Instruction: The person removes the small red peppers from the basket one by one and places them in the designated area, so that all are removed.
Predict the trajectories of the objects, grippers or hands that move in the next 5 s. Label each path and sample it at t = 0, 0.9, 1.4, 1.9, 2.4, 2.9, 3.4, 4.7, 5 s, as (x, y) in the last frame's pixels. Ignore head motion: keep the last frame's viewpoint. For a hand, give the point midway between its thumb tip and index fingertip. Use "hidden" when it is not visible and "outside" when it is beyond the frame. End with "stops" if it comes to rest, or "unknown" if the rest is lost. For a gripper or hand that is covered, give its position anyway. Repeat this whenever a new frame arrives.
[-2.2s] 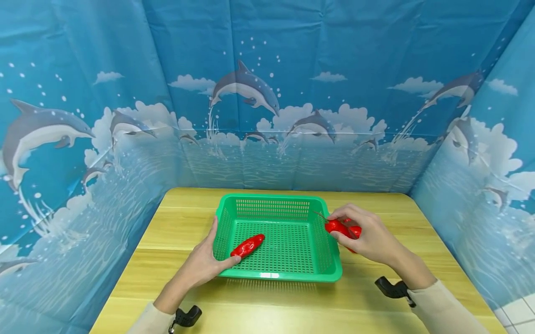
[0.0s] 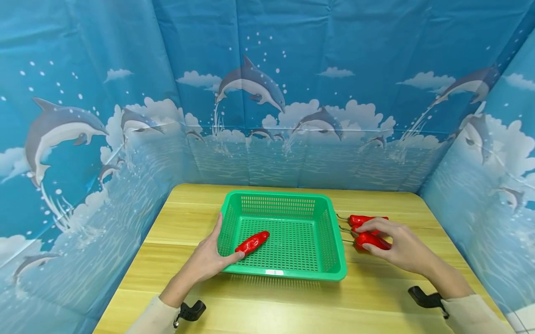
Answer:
right hand: (369, 239) (373, 249) (372, 254) (372, 258) (373, 259) (373, 257) (372, 257) (363, 246) (358, 241)

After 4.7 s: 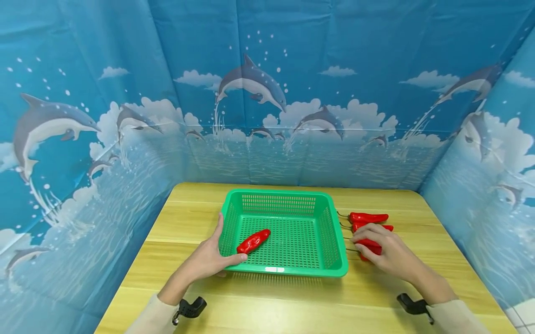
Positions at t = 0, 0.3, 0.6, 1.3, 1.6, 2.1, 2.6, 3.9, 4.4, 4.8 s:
right hand: (363, 245) (358, 241) (353, 237) (343, 229) (336, 227) (320, 222) (303, 221) (272, 225) (264, 233) (262, 237)

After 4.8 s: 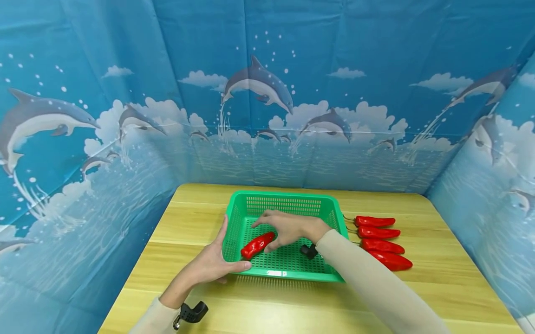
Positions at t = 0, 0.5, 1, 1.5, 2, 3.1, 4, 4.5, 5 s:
red chili pepper: (257, 245) (257, 245) (257, 246) (257, 247) (257, 242) (259, 234) (267, 232) (272, 233) (278, 233)
right hand: (266, 240) (263, 242) (265, 246) (266, 247) (266, 243) (267, 236) (275, 234) (280, 235) (286, 235)

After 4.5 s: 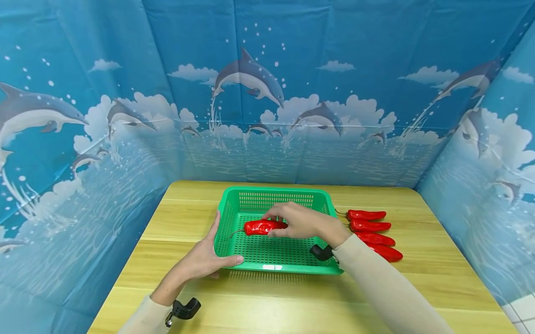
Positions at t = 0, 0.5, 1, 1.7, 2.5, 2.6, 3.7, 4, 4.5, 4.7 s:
red chili pepper: (265, 227) (271, 227) (277, 231) (288, 234) (305, 233) (307, 233) (329, 237) (335, 238) (342, 240) (344, 241)
right hand: (273, 229) (279, 229) (286, 233) (296, 236) (314, 235) (316, 234) (338, 239) (343, 239) (351, 242) (351, 244)

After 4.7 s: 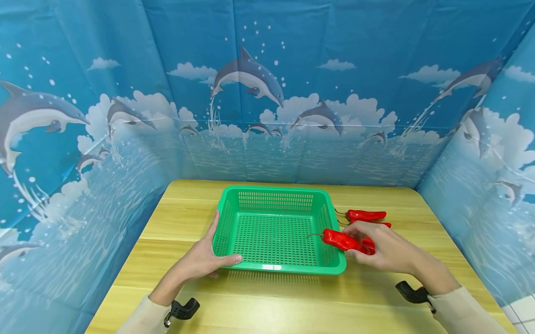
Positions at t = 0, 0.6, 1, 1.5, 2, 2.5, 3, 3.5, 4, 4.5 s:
red chili pepper: (344, 241) (351, 242) (361, 246) (379, 253) (387, 257) (389, 262) (388, 265) stops
right hand: (351, 244) (360, 245) (372, 249) (386, 255) (394, 261) (398, 266) (395, 269) stops

